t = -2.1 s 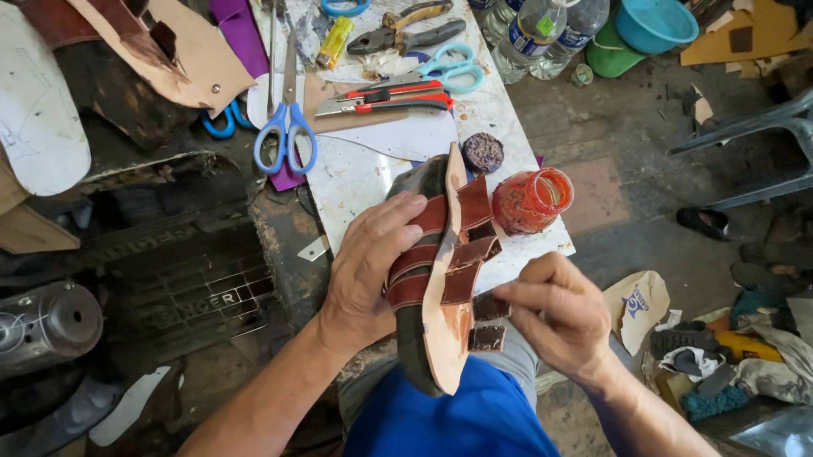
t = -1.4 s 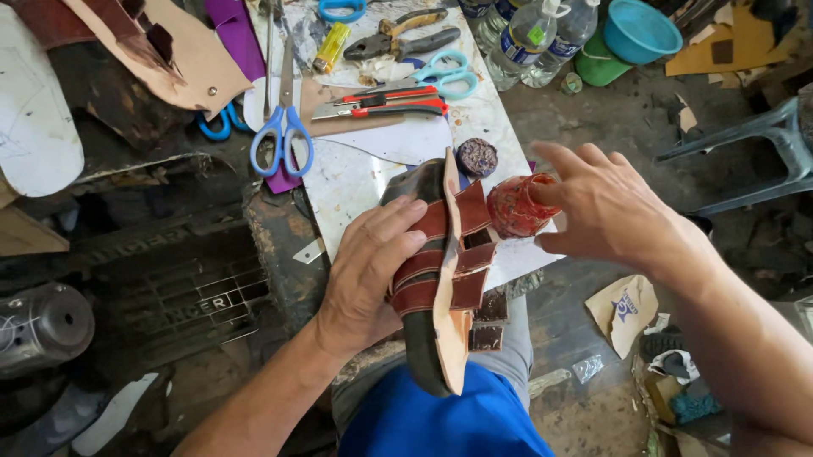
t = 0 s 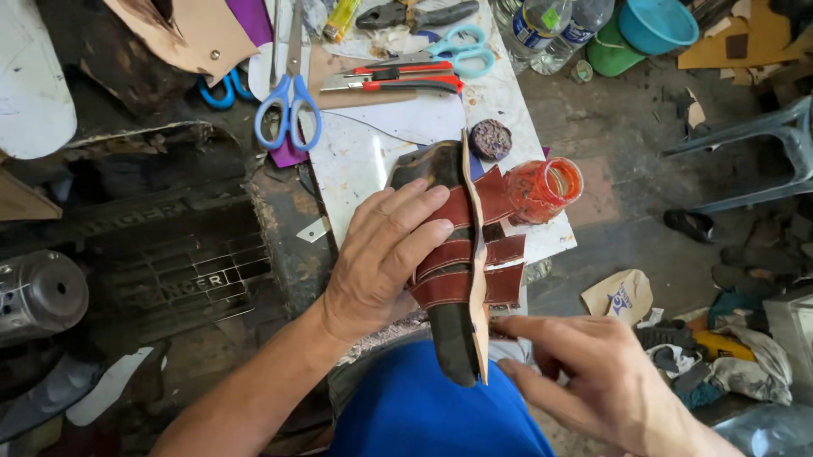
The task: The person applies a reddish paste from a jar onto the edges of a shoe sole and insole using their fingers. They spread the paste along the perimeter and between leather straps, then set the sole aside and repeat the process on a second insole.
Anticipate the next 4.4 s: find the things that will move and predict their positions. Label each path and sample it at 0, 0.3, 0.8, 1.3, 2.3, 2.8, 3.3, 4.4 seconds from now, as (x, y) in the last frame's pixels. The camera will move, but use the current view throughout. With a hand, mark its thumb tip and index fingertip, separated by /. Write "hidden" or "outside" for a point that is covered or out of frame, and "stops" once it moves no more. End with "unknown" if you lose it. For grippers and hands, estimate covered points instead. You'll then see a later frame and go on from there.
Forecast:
sandal with reddish-brown straps on a black last: (457, 260) (454, 259) (451, 256) (448, 254) (440, 254) (446, 250) (450, 245) (141, 306)
left hand: (452, 268)/(446, 226) (449, 277)/(443, 221) (453, 270)/(439, 222) (449, 266)/(439, 220) (448, 275)/(436, 215) (460, 270)/(452, 223) (455, 272)/(445, 217) (273, 310)/(224, 224)
right hand: (496, 376)/(484, 322) (492, 366)/(476, 318) (503, 330)/(503, 318) (500, 346)/(514, 314) (577, 230)/(589, 213) (502, 429)/(483, 295) (471, 430)/(479, 284) (468, 341)/(495, 245)

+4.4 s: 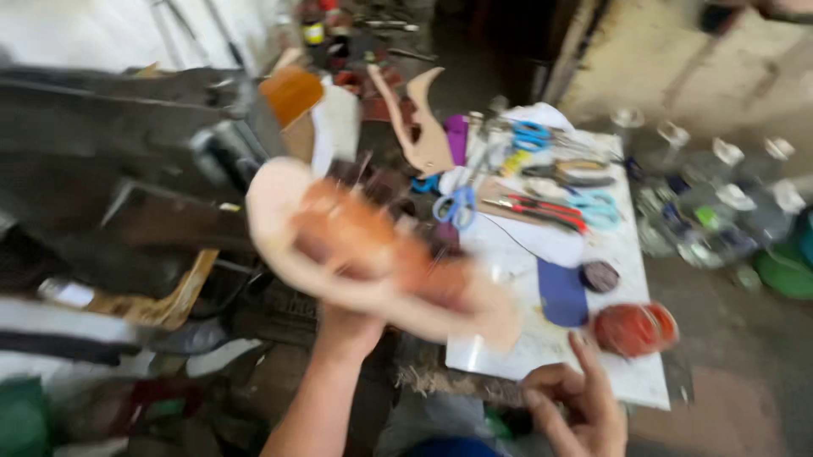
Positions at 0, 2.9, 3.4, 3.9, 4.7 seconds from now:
sandal with reddish-brown straps on a black last: (379, 254) outside outside hidden hidden
right hand: (527, 400)/(571, 333) outside outside (478, 389)/(461, 369) (454, 416)/(438, 381)

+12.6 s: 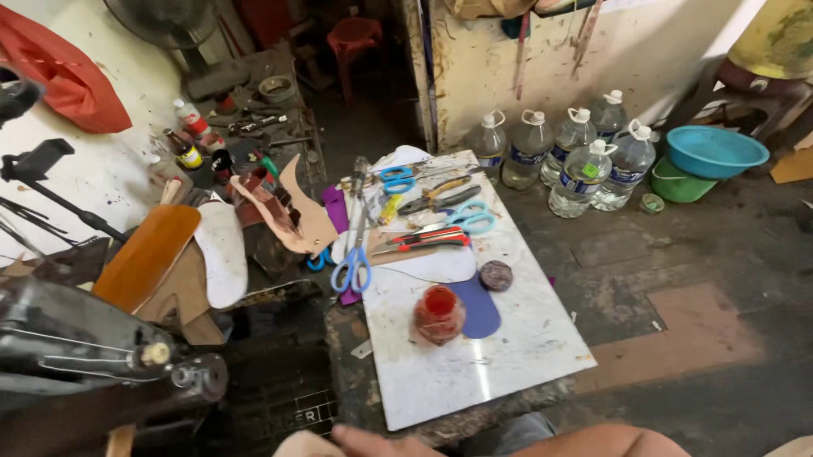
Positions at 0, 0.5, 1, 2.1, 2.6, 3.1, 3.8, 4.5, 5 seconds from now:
tan sandal insole with brown patch and dark straps: hidden hidden (392, 380) (399, 369) (424, 375) (415, 378) (416, 378) (424, 380) (443, 391)
red paste jar: (440, 315) (440, 315) (440, 315) (532, 311) (483, 307) stops

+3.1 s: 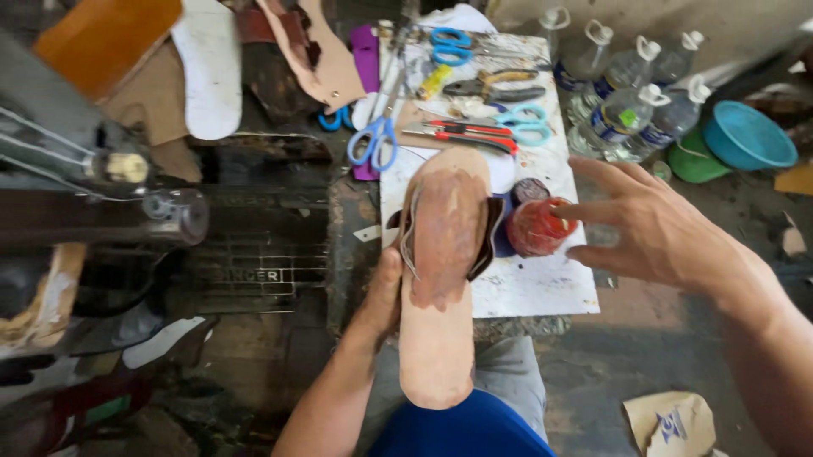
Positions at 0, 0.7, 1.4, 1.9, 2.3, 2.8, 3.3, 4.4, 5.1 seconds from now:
tan sandal insole with brown patch and dark straps: (442, 277) (442, 277) (450, 281) (475, 299) (479, 300) (480, 298) (480, 297) (469, 288) (465, 290)
left hand: (391, 252)/(437, 217) (390, 244)/(454, 231) (402, 245)/(457, 225) (439, 251)/(488, 229) (449, 259)/(491, 231) (449, 261)/(502, 240) (450, 257)/(494, 230) (433, 249)/(482, 229) (422, 231)/(468, 223)
right hand: (570, 258)/(546, 214) (565, 260)/(542, 211) (617, 240)/(609, 215) (563, 280)/(546, 210) (527, 298)/(494, 211) (523, 290)/(494, 207) (519, 297)/(489, 222) (555, 269)/(534, 219) (590, 259)/(587, 227)

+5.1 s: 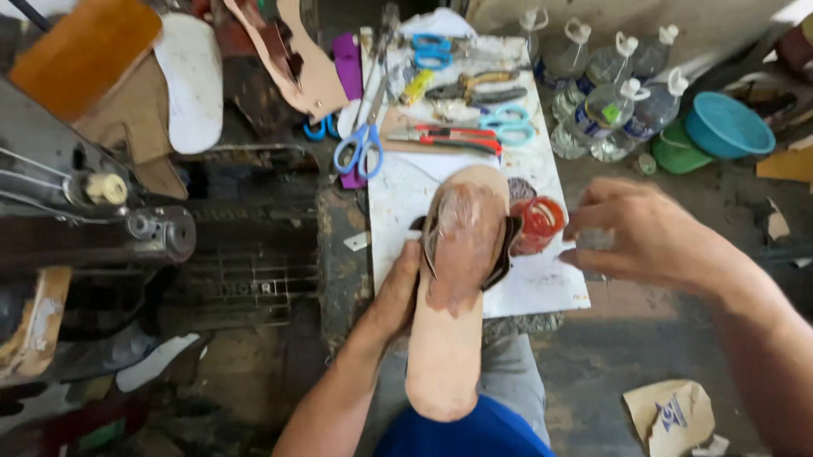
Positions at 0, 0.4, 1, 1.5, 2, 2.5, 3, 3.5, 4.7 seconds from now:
left hand: (409, 236)/(454, 225) (422, 242)/(470, 225) (415, 231)/(462, 210) (423, 238)/(469, 238) (422, 237)/(471, 230) (425, 238)/(471, 227) (422, 240)/(462, 246) stops
right hand: (575, 255)/(570, 224) (502, 284)/(471, 210) (486, 335)/(449, 253) (489, 309)/(448, 242) (490, 346)/(445, 289) (477, 325)/(452, 248) (506, 342)/(475, 291) (548, 266)/(551, 224) (474, 369)/(440, 305)

